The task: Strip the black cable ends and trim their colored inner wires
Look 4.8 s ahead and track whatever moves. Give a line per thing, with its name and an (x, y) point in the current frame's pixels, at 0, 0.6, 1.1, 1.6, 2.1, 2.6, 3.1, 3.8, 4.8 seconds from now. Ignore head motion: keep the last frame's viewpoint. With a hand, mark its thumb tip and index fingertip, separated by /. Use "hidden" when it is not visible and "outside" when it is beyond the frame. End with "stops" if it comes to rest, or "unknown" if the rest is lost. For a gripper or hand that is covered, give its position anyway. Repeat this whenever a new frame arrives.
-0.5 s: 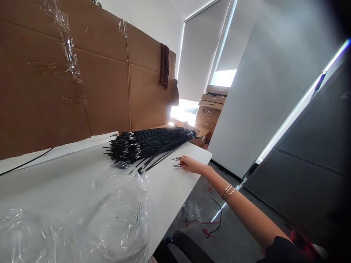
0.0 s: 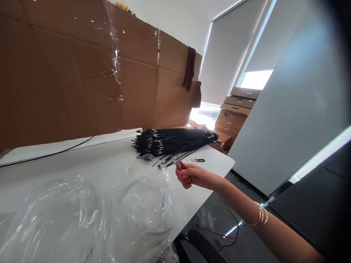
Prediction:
red-handled thread snips: (179, 164) (48, 230) outside hidden outside outside outside outside outside
right hand: (174, 172)/(181, 176) (33, 260)/(61, 240) unknown

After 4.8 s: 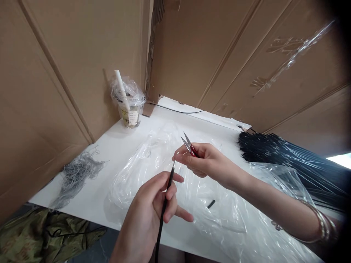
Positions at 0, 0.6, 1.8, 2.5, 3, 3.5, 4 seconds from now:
black cable: (164, 210) (163, 209) (152, 209) (150, 211) (150, 213) (156, 210) (172, 217)
red-handled thread snips: (190, 148) (189, 172) (173, 166) (175, 164) (176, 166) (190, 151) (208, 166)
left hand: (169, 171)/(182, 183) (176, 171)/(182, 186) (167, 167)/(169, 174) (166, 166)/(170, 172) (170, 169)/(170, 169) (171, 170)/(178, 179) (190, 181)/(195, 200)
right hand: (170, 157)/(176, 163) (189, 178)/(201, 185) (175, 172)/(183, 178) (178, 171)/(186, 176) (179, 172)/(188, 178) (172, 157)/(174, 165) (182, 182)/(184, 185)

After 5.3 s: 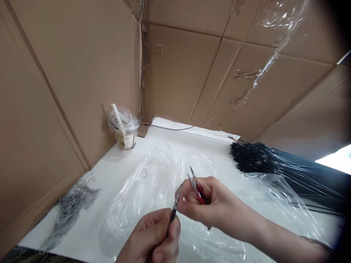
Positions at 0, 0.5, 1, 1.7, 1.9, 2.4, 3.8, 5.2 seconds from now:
black cable: (172, 218) (178, 204) (159, 203) (148, 246) (145, 245) (143, 245) (142, 250) (193, 226)
red-handled thread snips: (197, 188) (198, 193) (192, 177) (168, 188) (166, 187) (164, 187) (167, 182) (227, 188)
right hand: (173, 212)/(196, 210) (181, 205)/(195, 204) (175, 183)/(188, 188) (169, 196)/(179, 201) (167, 193)/(178, 198) (156, 196)/(177, 198) (161, 196)/(179, 196) (199, 197)/(191, 200)

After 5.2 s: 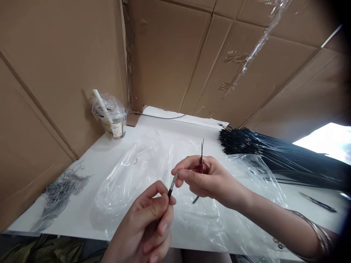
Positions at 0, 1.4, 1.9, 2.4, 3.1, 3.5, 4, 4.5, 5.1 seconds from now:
black cable: (169, 196) hidden (322, 253) outside (208, 252) (215, 257) (217, 262) (221, 254) outside
red-handled thread snips: (201, 162) (276, 213) (294, 252) outside (232, 215) (270, 227) (284, 252) outside outside
left hand: (172, 193)/(170, 202) (227, 242)/(221, 241) outside unknown
right hand: (175, 171)/(170, 176) (240, 222)/(255, 232) unknown

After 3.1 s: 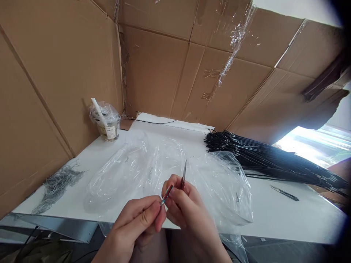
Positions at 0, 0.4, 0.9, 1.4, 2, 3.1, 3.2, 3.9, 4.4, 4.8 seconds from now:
black cable: (163, 201) (165, 200) (162, 198) (168, 197) (167, 206) (177, 218) (178, 217) (177, 217) (181, 205) (175, 206)
red-handled thread snips: (183, 180) (198, 181) (196, 187) (208, 204) (207, 200) (206, 200) (208, 202) (212, 216) (212, 203) (207, 205)
left hand: (161, 198)/(155, 232) (164, 202)/(167, 223) (162, 194)/(163, 217) (165, 198)/(176, 211) (172, 198)/(159, 224) (180, 209)/(162, 243) (180, 209)/(160, 243) (172, 211)/(177, 221) (181, 213)/(189, 188) (175, 199)/(181, 209)
right hand: (164, 186)/(168, 193) (176, 179)/(178, 193) (174, 186)/(168, 188) (171, 193)/(175, 205) (173, 199)/(171, 200) (178, 201)/(183, 215) (175, 201)/(181, 213) (178, 210)/(182, 226) (187, 196)/(186, 208) (178, 197)/(181, 220)

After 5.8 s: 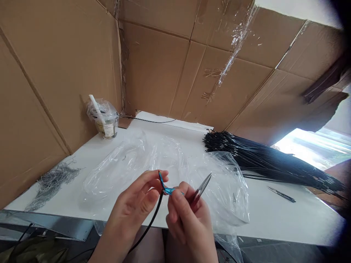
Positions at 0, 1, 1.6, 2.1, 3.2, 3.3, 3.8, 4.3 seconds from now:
black cable: (154, 216) (140, 194) (130, 195) (132, 193) (171, 184) (171, 184) (202, 187) (227, 186)
red-handled thread snips: (200, 191) (168, 186) (154, 169) (153, 166) (180, 189) (179, 188) (209, 194) (233, 192)
left hand: (159, 186)/(163, 176) (146, 179)/(150, 194) (143, 167)/(145, 178) (145, 167)/(148, 179) (174, 182)/(175, 195) (174, 182)/(174, 194) (205, 186)/(204, 201) (230, 186)/(230, 199)
right hand: (172, 185)/(173, 203) (163, 191)/(174, 202) (150, 177)/(164, 181) (152, 179)/(166, 174) (176, 194)/(187, 201) (176, 195)/(185, 201) (202, 200)/(216, 209) (226, 196)/(240, 208)

